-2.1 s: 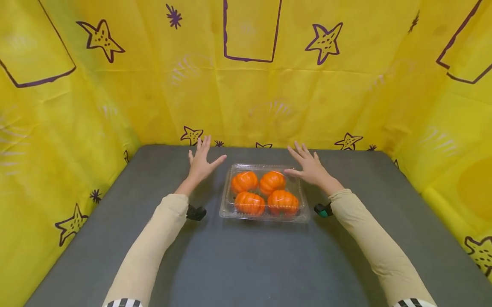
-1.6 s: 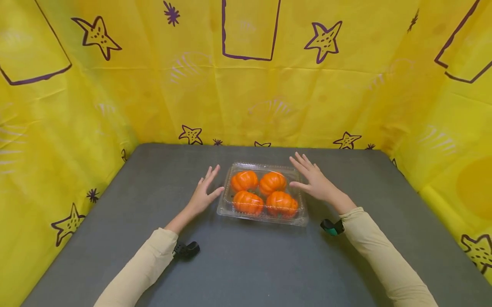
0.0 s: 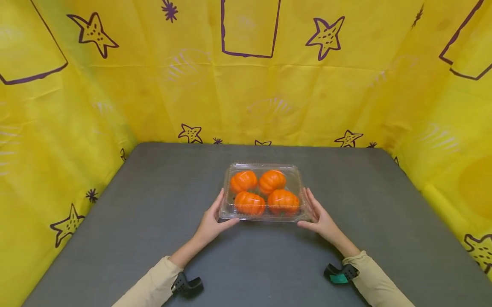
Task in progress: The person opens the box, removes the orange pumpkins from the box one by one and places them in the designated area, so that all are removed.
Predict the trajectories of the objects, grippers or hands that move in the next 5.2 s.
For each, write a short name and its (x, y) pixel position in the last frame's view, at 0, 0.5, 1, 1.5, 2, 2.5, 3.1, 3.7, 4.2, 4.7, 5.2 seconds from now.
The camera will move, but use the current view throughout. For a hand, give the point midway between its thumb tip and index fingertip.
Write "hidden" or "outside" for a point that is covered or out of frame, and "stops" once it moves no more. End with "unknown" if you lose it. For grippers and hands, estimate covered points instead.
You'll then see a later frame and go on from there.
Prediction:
clear plastic clamshell box: (264, 193) (264, 192) (265, 192) (266, 192) (266, 191) (267, 190) (267, 190) (267, 188) (267, 182) (267, 178) (266, 174)
right hand: (301, 207) (302, 206) (302, 206) (302, 205) (302, 205) (303, 203) (304, 198) (308, 185) (306, 167) (304, 159) (299, 154)

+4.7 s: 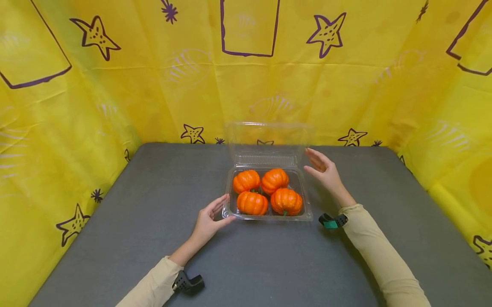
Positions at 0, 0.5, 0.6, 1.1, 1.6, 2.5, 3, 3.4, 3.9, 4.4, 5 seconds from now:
right hand: (306, 158) (300, 154) (299, 154) (297, 157) (297, 159) (297, 161) (300, 172) (297, 195) (292, 204) (290, 209) (290, 208)

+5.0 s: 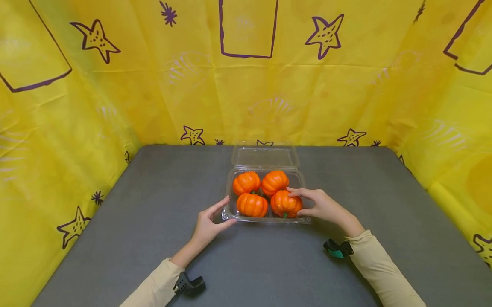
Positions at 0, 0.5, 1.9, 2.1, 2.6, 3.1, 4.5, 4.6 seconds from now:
small orange pumpkin: (286, 204) (288, 202) (297, 197) (299, 196) (301, 194) (305, 190) (317, 179) (317, 179)
right hand: (290, 208) (293, 205) (307, 198) (309, 197) (306, 190) (311, 186) (325, 180) (325, 179)

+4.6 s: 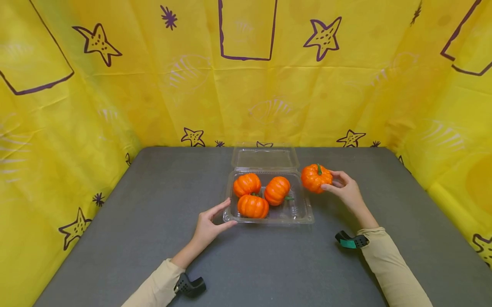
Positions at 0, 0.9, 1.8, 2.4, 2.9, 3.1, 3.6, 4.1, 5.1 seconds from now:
small orange pumpkin: (278, 191) (278, 191) (278, 191) (278, 191) (278, 191) (278, 191) (278, 191) (285, 206) (282, 195)
right hand: (324, 179) (329, 182) (329, 183) (331, 181) (337, 167) (336, 167) (303, 197) (297, 209) (287, 200)

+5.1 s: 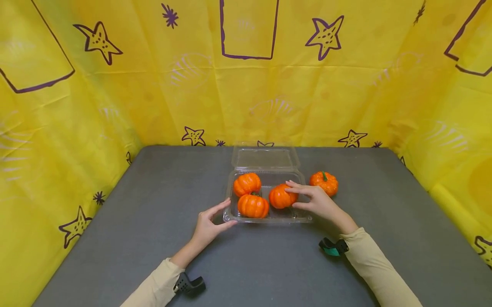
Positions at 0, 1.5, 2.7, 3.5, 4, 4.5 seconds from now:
small orange pumpkin: (283, 196) (279, 198) (290, 191) (307, 180) (324, 173) (339, 173)
right hand: (287, 200) (284, 199) (297, 187) (316, 180) (332, 174) (348, 173)

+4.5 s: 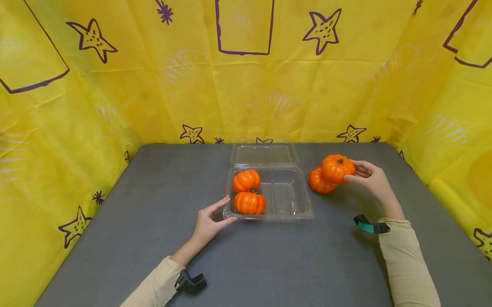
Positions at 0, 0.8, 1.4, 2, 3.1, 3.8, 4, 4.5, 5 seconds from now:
small orange pumpkin: (337, 169) (355, 176) (353, 182) stops
right hand: (347, 169) (363, 177) (362, 184) (360, 182) (368, 164) (350, 160) (343, 161) (317, 163) (286, 171)

